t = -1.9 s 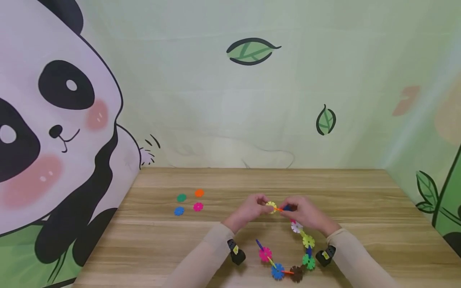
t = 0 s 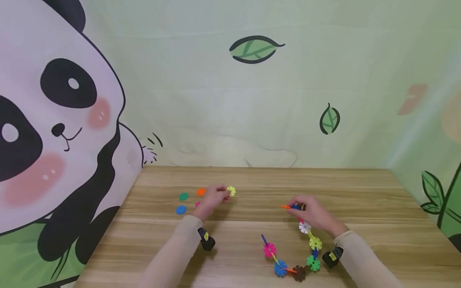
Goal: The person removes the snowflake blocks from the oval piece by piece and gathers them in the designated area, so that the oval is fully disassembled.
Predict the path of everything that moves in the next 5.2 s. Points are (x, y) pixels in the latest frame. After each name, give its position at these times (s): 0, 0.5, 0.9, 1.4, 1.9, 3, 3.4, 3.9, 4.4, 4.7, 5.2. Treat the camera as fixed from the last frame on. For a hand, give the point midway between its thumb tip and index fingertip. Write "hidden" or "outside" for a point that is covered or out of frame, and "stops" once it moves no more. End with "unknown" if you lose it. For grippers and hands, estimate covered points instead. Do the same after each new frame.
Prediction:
yellow snowflake block: (230, 191) (223, 193) (219, 194) (218, 194) hidden (219, 194) stops
orange snowflake block: (286, 207) (285, 207) (285, 208) (285, 208) (285, 208) (276, 209) (275, 209) (272, 205) (248, 199) (237, 199) (224, 202)
blue snowflake block: (295, 207) (293, 208) (293, 209) (293, 210) (291, 211) (283, 210) (282, 209) (283, 209) stops
white snowflake block: (305, 227) (303, 228) (303, 228) (303, 228) (302, 228) (295, 226) (294, 225) (296, 224) stops
yellow snowflake block: (310, 235) (308, 236) (308, 236) (308, 236) (307, 235) (301, 231) hidden hidden hidden hidden hidden
left hand: (228, 188) (221, 188) (217, 189) (215, 189) (220, 188) (272, 206) (271, 206) (266, 203) (247, 195) (235, 193) (223, 195)

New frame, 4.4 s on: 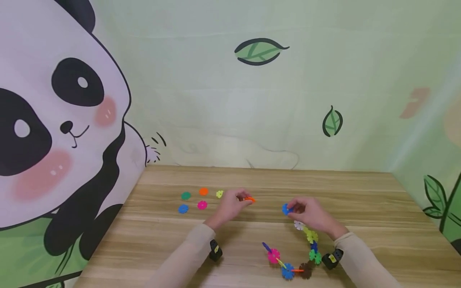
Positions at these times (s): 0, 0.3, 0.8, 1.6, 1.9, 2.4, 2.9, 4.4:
orange snowflake block: (250, 199) (239, 199) (226, 202) (221, 205) (221, 204) stops
left hand: (249, 196) (238, 194) (225, 195) (220, 198) (220, 198) (219, 198) (218, 198) (270, 205)

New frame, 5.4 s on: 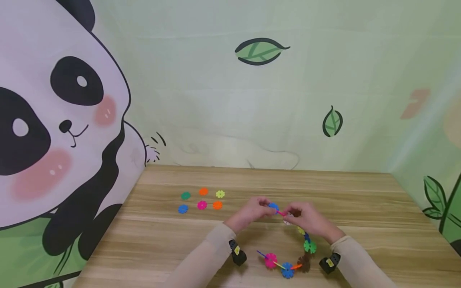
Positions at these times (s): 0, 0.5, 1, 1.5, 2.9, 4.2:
blue snowflake block: (274, 209) (271, 208) (248, 199) (232, 196) stops
left hand: (269, 205) (265, 203) (246, 196) (230, 194) (232, 189) (272, 210)

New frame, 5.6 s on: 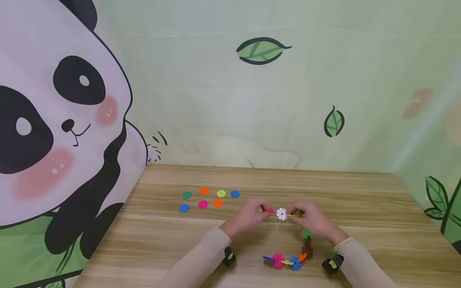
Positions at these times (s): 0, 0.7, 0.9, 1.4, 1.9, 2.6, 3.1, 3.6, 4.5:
pink snowflake block: (270, 211) (229, 210) (217, 214) (196, 220) (189, 221) stops
left hand: (265, 209) (227, 205) (216, 208) (197, 211) (192, 213) (191, 212) (228, 207) (268, 210) (270, 210)

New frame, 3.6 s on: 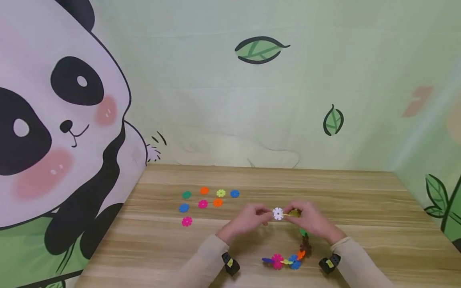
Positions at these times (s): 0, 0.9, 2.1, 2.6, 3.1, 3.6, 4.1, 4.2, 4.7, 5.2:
white snowflake block: (278, 214) (274, 214) (227, 211) (208, 217) (205, 219) stops
left hand: (267, 210) (269, 209) (225, 203) (207, 208) (204, 211) (204, 212) (223, 206) (231, 207) (269, 211) (272, 212)

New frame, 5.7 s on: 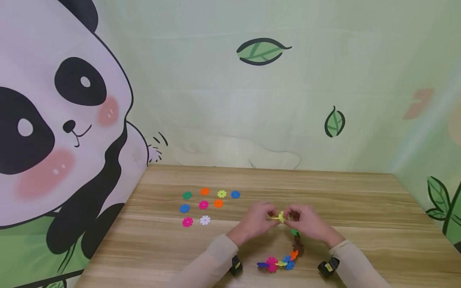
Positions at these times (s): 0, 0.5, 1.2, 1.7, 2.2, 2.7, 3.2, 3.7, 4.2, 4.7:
chain of multicolored snowflake blocks: (298, 248) (296, 248) (299, 243) (303, 241) (304, 239) (305, 240) (305, 240) (305, 240) (303, 238) (302, 236)
yellow snowflake block: (276, 218) (275, 217) (250, 201) (234, 202) (224, 207) (223, 218) stops
left hand: (272, 214) (270, 214) (249, 198) (234, 198) (224, 201) (223, 211) (222, 212) (222, 212) (245, 208) (273, 210)

